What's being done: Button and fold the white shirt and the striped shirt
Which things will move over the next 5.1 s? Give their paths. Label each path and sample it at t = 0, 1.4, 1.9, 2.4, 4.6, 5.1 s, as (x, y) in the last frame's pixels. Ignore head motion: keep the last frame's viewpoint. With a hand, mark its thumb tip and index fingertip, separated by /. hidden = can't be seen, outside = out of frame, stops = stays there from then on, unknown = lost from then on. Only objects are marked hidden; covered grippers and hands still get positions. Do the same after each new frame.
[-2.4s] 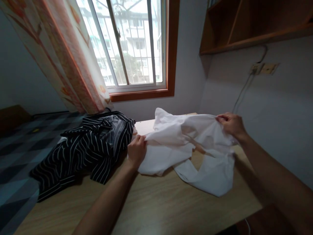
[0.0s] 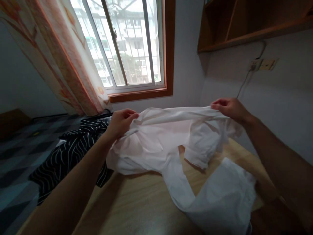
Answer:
white shirt: (174, 137) (166, 143) (166, 146) (165, 148) (163, 169) (172, 168)
left hand: (136, 116)/(135, 118) (120, 146)/(107, 154) (126, 135)/(114, 132) (133, 138)/(126, 132) (237, 202)/(248, 214) (167, 199)/(164, 179)

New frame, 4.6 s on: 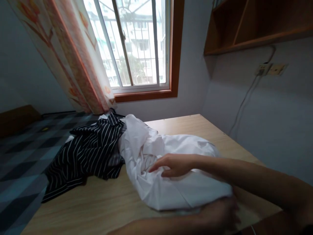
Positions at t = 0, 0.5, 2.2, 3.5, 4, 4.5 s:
white shirt: (169, 170) (176, 170) (171, 171) (171, 175) (173, 182) (182, 160)
left hand: (245, 208)/(256, 221) (171, 200)/(168, 180) (92, 111)/(87, 109) (119, 128)/(114, 119) (113, 159)/(105, 151) (139, 113)/(132, 111)
right hand: (163, 174)/(148, 174) (208, 156)/(206, 148) (198, 156)/(202, 156) (195, 148)/(196, 149) (235, 145)/(231, 143) (198, 118)/(200, 111)

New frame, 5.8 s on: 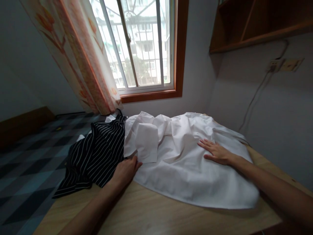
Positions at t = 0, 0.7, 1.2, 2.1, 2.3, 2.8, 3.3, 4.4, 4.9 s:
white shirt: (188, 157) (202, 157) (207, 155) (205, 164) (209, 161) (196, 163) (182, 160) (181, 160) (182, 169)
left hand: (140, 164)/(136, 165) (169, 188)/(167, 194) (159, 167)/(161, 172) (186, 157)/(178, 138) (177, 146)/(170, 135) (150, 134)/(148, 130) (103, 124)/(99, 123) (142, 178)/(137, 187) (114, 138)/(118, 131)
right hand: (202, 157)/(198, 144) (158, 160)/(162, 142) (187, 129)/(181, 131) (213, 149)/(210, 147) (186, 198)/(176, 193) (192, 179)/(186, 158) (212, 204)/(194, 174) (227, 183)/(215, 161) (210, 154)/(206, 145)

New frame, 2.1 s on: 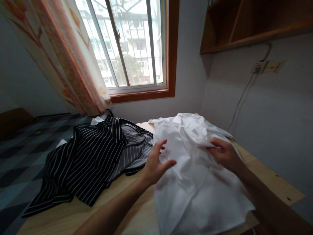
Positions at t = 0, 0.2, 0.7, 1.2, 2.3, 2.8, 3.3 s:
white shirt: (196, 166) (200, 164) (187, 166) (173, 163) (172, 164) (173, 172) (178, 169)
black striped shirt: (90, 160) (90, 160) (90, 160) (90, 160) (90, 160) (90, 160) (81, 156)
left hand: (176, 161)/(169, 141) (167, 149)/(161, 137) (139, 137)/(137, 133) (85, 128)/(80, 127) (129, 187)/(124, 198) (95, 145)/(102, 136) (127, 152)/(121, 134)
right hand: (204, 151)/(200, 149) (175, 207)/(165, 202) (183, 183)/(178, 161) (203, 208)/(185, 177) (218, 183)/(206, 162) (201, 155)/(197, 147) (135, 157)/(135, 134)

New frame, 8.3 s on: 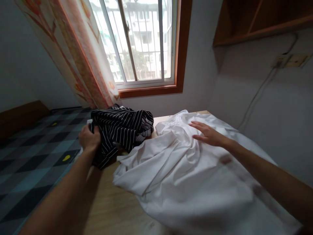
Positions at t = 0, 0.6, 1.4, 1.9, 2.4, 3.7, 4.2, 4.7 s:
white shirt: (196, 170) (201, 172) (196, 166) (192, 167) (192, 170) (186, 158) (201, 171) (199, 169)
left hand: (99, 125)/(96, 121) (144, 182)/(148, 184) (160, 131)/(165, 123) (144, 115)/(137, 110) (147, 107)/(144, 110) (135, 133)/(130, 128) outside/(198, 216) unknown
right hand: (192, 137)/(188, 126) (213, 181)/(211, 161) (189, 147)/(187, 137) (190, 145)/(191, 135) (191, 144)/(191, 136) (172, 100)/(168, 102) (182, 124)/(185, 121) (184, 134)/(181, 129)

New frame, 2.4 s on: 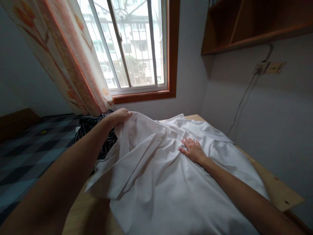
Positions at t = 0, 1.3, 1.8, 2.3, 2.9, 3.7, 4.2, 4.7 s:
white shirt: (179, 175) (168, 164) (186, 176) (187, 173) (183, 170) (174, 169) (172, 173) (175, 172)
left hand: (135, 113)/(132, 117) (104, 143)/(104, 138) outside/(177, 222) unknown
right hand: (180, 148)/(181, 141) (161, 106)/(157, 108) (172, 129)/(176, 126) (174, 139)/(171, 134) (198, 138)/(202, 133) (219, 134)/(218, 134) (169, 161)/(169, 165) (217, 142)/(221, 136)

